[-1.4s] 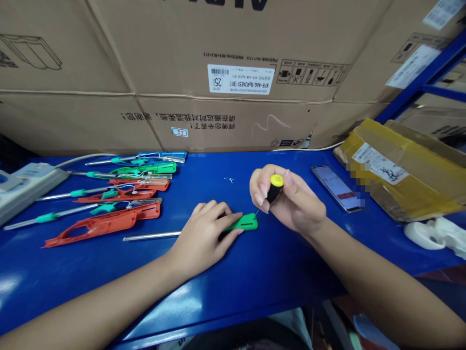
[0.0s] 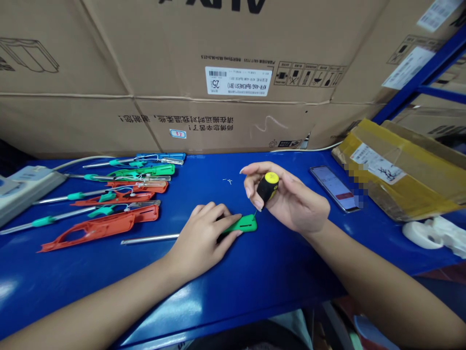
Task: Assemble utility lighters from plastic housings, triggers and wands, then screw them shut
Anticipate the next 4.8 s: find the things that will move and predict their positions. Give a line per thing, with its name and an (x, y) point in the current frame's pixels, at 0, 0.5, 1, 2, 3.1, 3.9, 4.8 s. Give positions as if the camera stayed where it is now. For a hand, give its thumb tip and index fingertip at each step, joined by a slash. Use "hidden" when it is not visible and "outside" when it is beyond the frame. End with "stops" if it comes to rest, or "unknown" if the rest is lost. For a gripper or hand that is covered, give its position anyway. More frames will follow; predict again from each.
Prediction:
black and yellow screwdriver: (266, 192) (264, 196) (267, 197) (265, 194) (265, 194) (248, 198) (239, 227)
green utility lighter: (236, 226) (236, 226) (236, 226) (237, 225) (237, 226) (243, 229) (229, 218)
left hand: (239, 231)/(245, 219) (239, 231)/(245, 219) (239, 231)/(244, 219) (239, 230)/(244, 219) (239, 232)/(244, 217) (240, 239)/(248, 218) (228, 223)/(236, 203)
right hand: (284, 171)/(248, 177) (263, 206)/(265, 193) (271, 197)/(261, 196) (278, 179)/(253, 196) (263, 195)/(269, 186) (235, 203)/(230, 196) (247, 177)/(246, 206)

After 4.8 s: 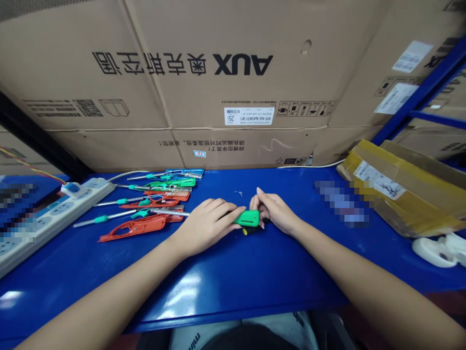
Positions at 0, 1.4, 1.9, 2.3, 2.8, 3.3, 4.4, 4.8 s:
black and yellow screwdriver: (248, 229) (262, 217) (260, 216) (259, 216) (259, 216) (255, 201) (261, 185) (261, 185)
green utility lighter: (240, 218) (283, 178) (269, 175) (265, 168) (269, 171) (276, 171) stops
red lighter housing half: (138, 228) (138, 228) (138, 228) (138, 228) (138, 228) hidden (206, 228) (230, 233)
red lighter housing half: (160, 219) (160, 219) (160, 219) (160, 219) hidden hidden (203, 210) (225, 215)
metal lighter wand with wires and fuel tank: (120, 215) (120, 215) (120, 215) (120, 215) (120, 215) (120, 215) (137, 218) (144, 219)
left hand: (239, 226)/(246, 210) (243, 234)/(256, 226) (240, 230)/(250, 221) (233, 223)/(242, 218) (208, 218)/(216, 214) unknown
right hand: (255, 188)/(254, 213) (271, 178)/(269, 182) (267, 179)/(267, 173) (261, 172)/(261, 165) (265, 173)/(265, 168) (255, 204)/(253, 203) (219, 222)/(210, 215) (245, 225)/(235, 221)

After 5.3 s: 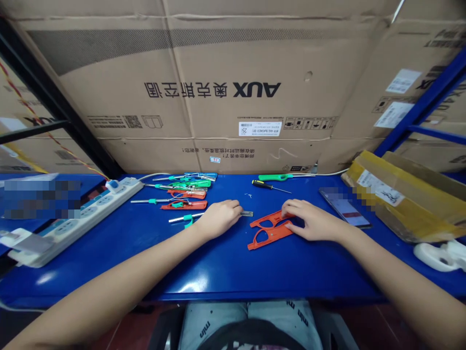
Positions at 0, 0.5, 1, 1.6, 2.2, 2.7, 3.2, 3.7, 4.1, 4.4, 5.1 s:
red lighter housing half: (272, 235) (275, 236) (274, 237) (259, 232) (254, 231) (254, 231) (254, 231) (254, 231) (254, 231) (255, 232) (225, 258)
red lighter housing half: (272, 219) (275, 220) (273, 220) (295, 206) hidden hidden hidden (296, 207) (296, 207) (296, 207) (287, 203)
metal lighter wand with wires and fuel tank: (200, 216) (232, 208) (226, 208) (226, 208) (229, 208) (236, 164) (269, 181) (274, 195) (277, 203) (273, 208) (272, 210)
green plastic trigger: (189, 225) (189, 225) (189, 225) (189, 225) (189, 225) (189, 225) (192, 222) (196, 220) (230, 214) hidden hidden
left hand: (240, 214)/(238, 216) (258, 206)/(257, 205) (255, 229)/(264, 227) (243, 237)/(244, 238) (215, 214)/(215, 213) (214, 176)/(206, 153) (236, 203)/(236, 197) (192, 225)/(196, 223) (234, 215)/(239, 214) (250, 241)/(251, 229) (237, 237)/(251, 250)
right hand: (288, 225)/(284, 222) (293, 225)/(290, 223) (287, 245)/(285, 235) (300, 214)/(305, 208) (255, 212)/(253, 205) (227, 175)/(225, 174) (278, 162)/(276, 175) (280, 184)/(281, 188) (286, 205)/(287, 201) (286, 211)/(285, 209) (285, 200)/(285, 197)

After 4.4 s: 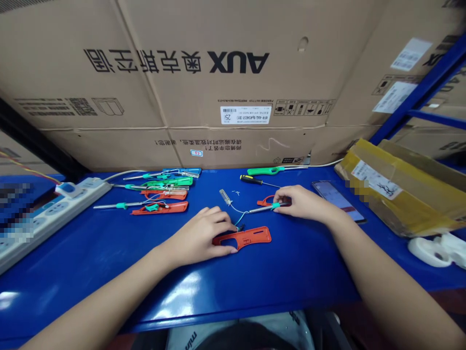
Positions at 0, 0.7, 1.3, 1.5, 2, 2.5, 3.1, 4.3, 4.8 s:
red lighter housing half: (242, 237) (207, 273) (221, 251) (233, 252) stops
red lighter housing half: (277, 200) (278, 201) (281, 188) (283, 187) (271, 188) (265, 197) (261, 199) stops
metal lighter wand with wires and fuel tank: (262, 209) (261, 213) (261, 213) (261, 213) (261, 213) (261, 213) (260, 215) (260, 214) (263, 219)
left hand: (235, 251)/(237, 235) (221, 246)/(237, 262) (223, 258)/(239, 244) (235, 261)/(251, 242) (223, 221)/(225, 218) (215, 224)/(224, 215) (217, 223)/(219, 215) (230, 235)/(232, 230) (236, 208)/(237, 205)
right hand: (277, 210)/(276, 208) (276, 198)/(276, 194) (279, 181)/(279, 175) (277, 178)/(278, 173) (277, 181)/(276, 181) (278, 197)/(272, 195) (263, 219)/(264, 216) (253, 218)/(248, 215) (269, 220)/(269, 220)

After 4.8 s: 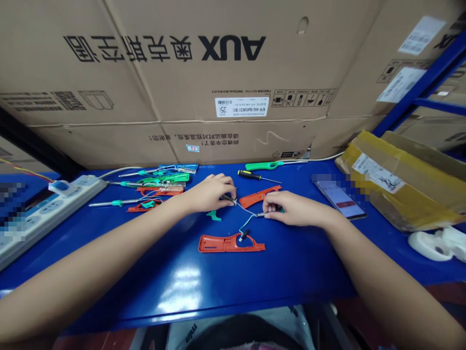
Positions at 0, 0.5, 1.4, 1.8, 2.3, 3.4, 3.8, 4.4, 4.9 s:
red lighter housing half: (231, 244) (231, 244) (231, 244) (231, 244) (227, 248) (231, 237) (234, 237) (241, 234) (240, 235)
metal lighter wand with wires and fuel tank: (261, 215) (265, 212) (254, 219) (251, 219) (240, 233) (240, 236) (241, 233) (260, 218) (254, 218)
left hand: (233, 204)/(234, 201) (232, 220)/(232, 216) (233, 227)/(236, 223) (230, 235)/(234, 228) (207, 254)/(213, 250) (229, 244)/(226, 237) (226, 242)/(226, 236) (225, 234)/(225, 226) (213, 220)/(218, 211)
right hand: (267, 216)/(267, 216) (272, 217)/(273, 217) (237, 226)/(236, 227) (237, 230)/(234, 229) (237, 241)/(236, 241) (240, 241)/(243, 240) (245, 242)/(239, 238) (269, 216)/(265, 213) (247, 223)/(240, 215)

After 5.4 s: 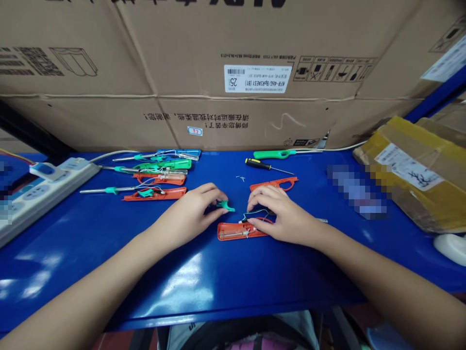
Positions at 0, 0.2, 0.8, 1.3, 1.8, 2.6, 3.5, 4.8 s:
metal lighter wand with wires and fuel tank: (266, 215) (269, 214) (269, 212) (274, 212) (275, 211) (283, 222) (283, 226) (266, 227)
green plastic trigger: (226, 206) (235, 211) (259, 203) (261, 194) (265, 195) hidden (281, 195) (249, 212)
left hand: (229, 208)/(229, 205) (238, 216)/(237, 210) (246, 220)/(244, 217) (247, 218)/(243, 221) (244, 214)/(243, 214) (247, 224)/(251, 223) (249, 222)/(254, 219) (248, 219)/(251, 219)
right hand: (252, 219)/(250, 213) (247, 220)/(249, 215) (262, 203)/(265, 208) (263, 193)/(268, 195) (268, 193)/(264, 190) (289, 225)/(287, 225) (278, 199)/(267, 199) (259, 217)/(261, 214)

